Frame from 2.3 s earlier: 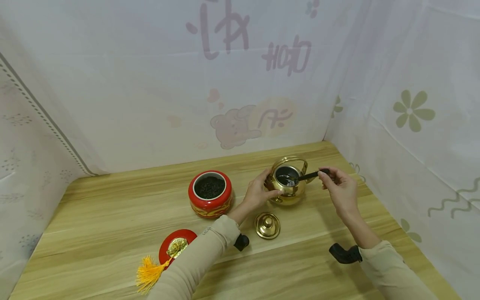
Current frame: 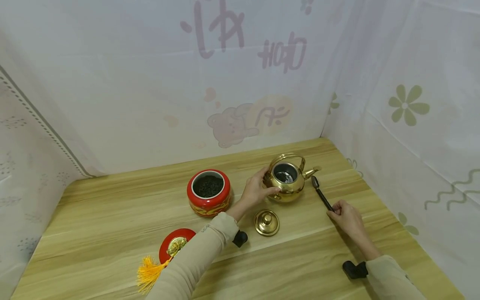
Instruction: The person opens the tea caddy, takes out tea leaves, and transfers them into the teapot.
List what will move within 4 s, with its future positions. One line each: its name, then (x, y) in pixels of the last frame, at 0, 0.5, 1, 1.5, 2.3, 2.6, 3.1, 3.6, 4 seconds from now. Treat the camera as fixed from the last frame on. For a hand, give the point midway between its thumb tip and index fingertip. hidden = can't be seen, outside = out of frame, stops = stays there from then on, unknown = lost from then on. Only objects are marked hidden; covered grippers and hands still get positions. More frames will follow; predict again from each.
gold teapot lid: (267, 222) (267, 222) (267, 222) (267, 222) (266, 222) (266, 222) (276, 220) (288, 206) (295, 188)
right hand: (327, 213) (327, 214) (314, 204) (279, 215) (261, 222) (261, 223) (272, 219) (286, 206) (293, 188)

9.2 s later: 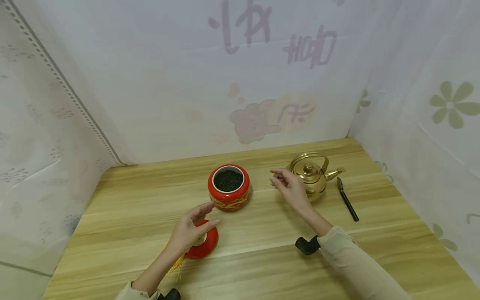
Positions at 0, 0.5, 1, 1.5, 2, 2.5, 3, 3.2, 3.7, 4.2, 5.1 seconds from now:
red tea caddy lid with yellow tassel: (201, 239) (201, 239) (199, 239) (198, 239) (198, 239) (199, 238) (195, 220) (195, 206) (215, 179) (227, 176) (230, 177)
left hand: (210, 214) (194, 227) (193, 235) (193, 238) (193, 239) (193, 238) (188, 219) (188, 203) (208, 175) (220, 171) (224, 172)
right hand: (265, 176) (251, 179) (243, 180) (237, 180) stops

